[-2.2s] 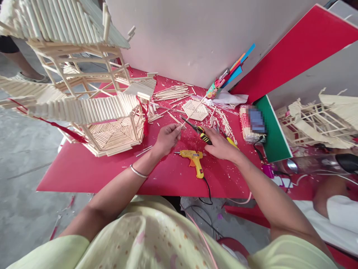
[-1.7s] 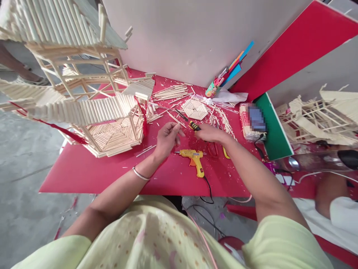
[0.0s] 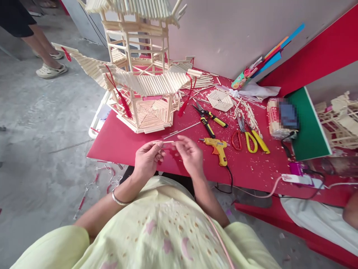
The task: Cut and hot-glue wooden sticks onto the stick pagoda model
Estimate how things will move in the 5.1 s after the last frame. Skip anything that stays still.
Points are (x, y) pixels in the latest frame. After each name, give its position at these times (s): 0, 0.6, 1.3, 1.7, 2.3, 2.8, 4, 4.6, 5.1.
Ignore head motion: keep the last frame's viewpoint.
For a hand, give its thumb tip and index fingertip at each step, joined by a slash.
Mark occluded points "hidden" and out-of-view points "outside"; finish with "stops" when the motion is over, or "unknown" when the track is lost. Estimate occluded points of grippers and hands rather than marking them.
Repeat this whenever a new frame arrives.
short wooden stick: (167, 142) (159, 144) (142, 147) (163, 150) (166, 148) stops
yellow hot glue gun: (218, 147) (219, 145) (187, 145) (195, 146) (194, 142) (192, 132) (189, 123) (182, 120) (181, 120)
stick pagoda model with red tassels: (143, 67) (143, 67) (143, 67) (143, 67) (143, 67) (141, 66) (129, 50) (125, 50) (125, 50)
left hand: (163, 143)/(161, 144) (156, 142)/(154, 143) (142, 145)/(139, 146) (162, 150)/(164, 149) (131, 132)/(130, 124) (135, 124)/(145, 123) (138, 117)/(143, 119) (139, 117)/(142, 119) (140, 117)/(143, 116)
right hand: (181, 144)/(181, 139) (217, 155)/(220, 149) (178, 149)/(190, 149) (186, 149)/(197, 150) (186, 147)/(195, 149) (182, 139)/(194, 143) (181, 131)/(194, 124) (183, 127)/(194, 115) (183, 127)/(193, 114)

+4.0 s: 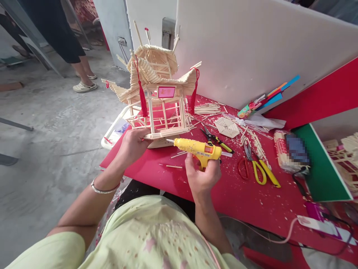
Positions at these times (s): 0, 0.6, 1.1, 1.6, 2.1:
yellow hot glue gun: (200, 150) (196, 148) (195, 148) (199, 147) (206, 147)
right hand: (190, 154)/(203, 149) (192, 151)/(203, 143) (193, 151)/(202, 142) (196, 151)/(207, 143) (203, 152)/(212, 145)

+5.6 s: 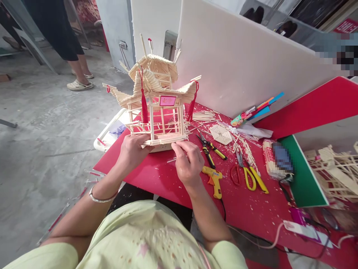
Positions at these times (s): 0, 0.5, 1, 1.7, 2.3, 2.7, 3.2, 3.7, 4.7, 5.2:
left hand: (154, 143)/(156, 139) (153, 144)/(156, 139) (153, 145)/(155, 144) (153, 145)/(156, 143) (153, 146)/(156, 142) (152, 146)/(156, 142) (151, 146)/(156, 143) (151, 146)/(155, 143) (151, 148)/(155, 144) (147, 153)/(150, 149)
right hand: (176, 149)/(171, 144) (177, 151)/(178, 144) (161, 148)/(186, 138) (162, 148)/(185, 137) (172, 151)/(175, 144) (174, 146)/(172, 143) (172, 145)/(170, 144) (172, 146)/(170, 144) (189, 125)/(190, 118) (178, 125)/(177, 123)

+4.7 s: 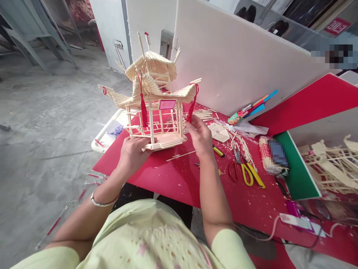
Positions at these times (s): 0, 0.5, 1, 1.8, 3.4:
stick pagoda model with red tassels: (155, 97) (154, 99) (154, 99) (155, 99) (164, 84)
left hand: (150, 147)/(154, 143) (147, 153)/(150, 149) (143, 157)/(143, 150) (134, 145)/(137, 140) (137, 107)/(140, 104)
right hand: (188, 124)/(188, 117) (177, 124)/(176, 122) (176, 125)/(176, 124) (174, 122)/(177, 114) (167, 108)/(169, 112)

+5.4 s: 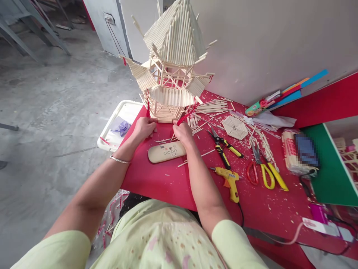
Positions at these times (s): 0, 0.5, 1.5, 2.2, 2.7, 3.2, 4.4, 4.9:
left hand: (156, 128)/(158, 121) (151, 120)/(150, 117) (155, 122)/(151, 122) stops

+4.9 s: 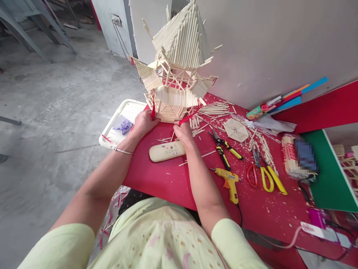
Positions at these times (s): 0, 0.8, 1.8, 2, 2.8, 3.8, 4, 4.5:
left hand: (158, 120)/(155, 121) (157, 116)/(156, 115) stops
right hand: (176, 127)/(173, 123) (183, 118)/(183, 109) (183, 118)/(182, 109) (183, 118)/(183, 109) (177, 123)/(184, 106) (177, 124)/(186, 106) (179, 124)/(185, 106) (178, 119)/(183, 108)

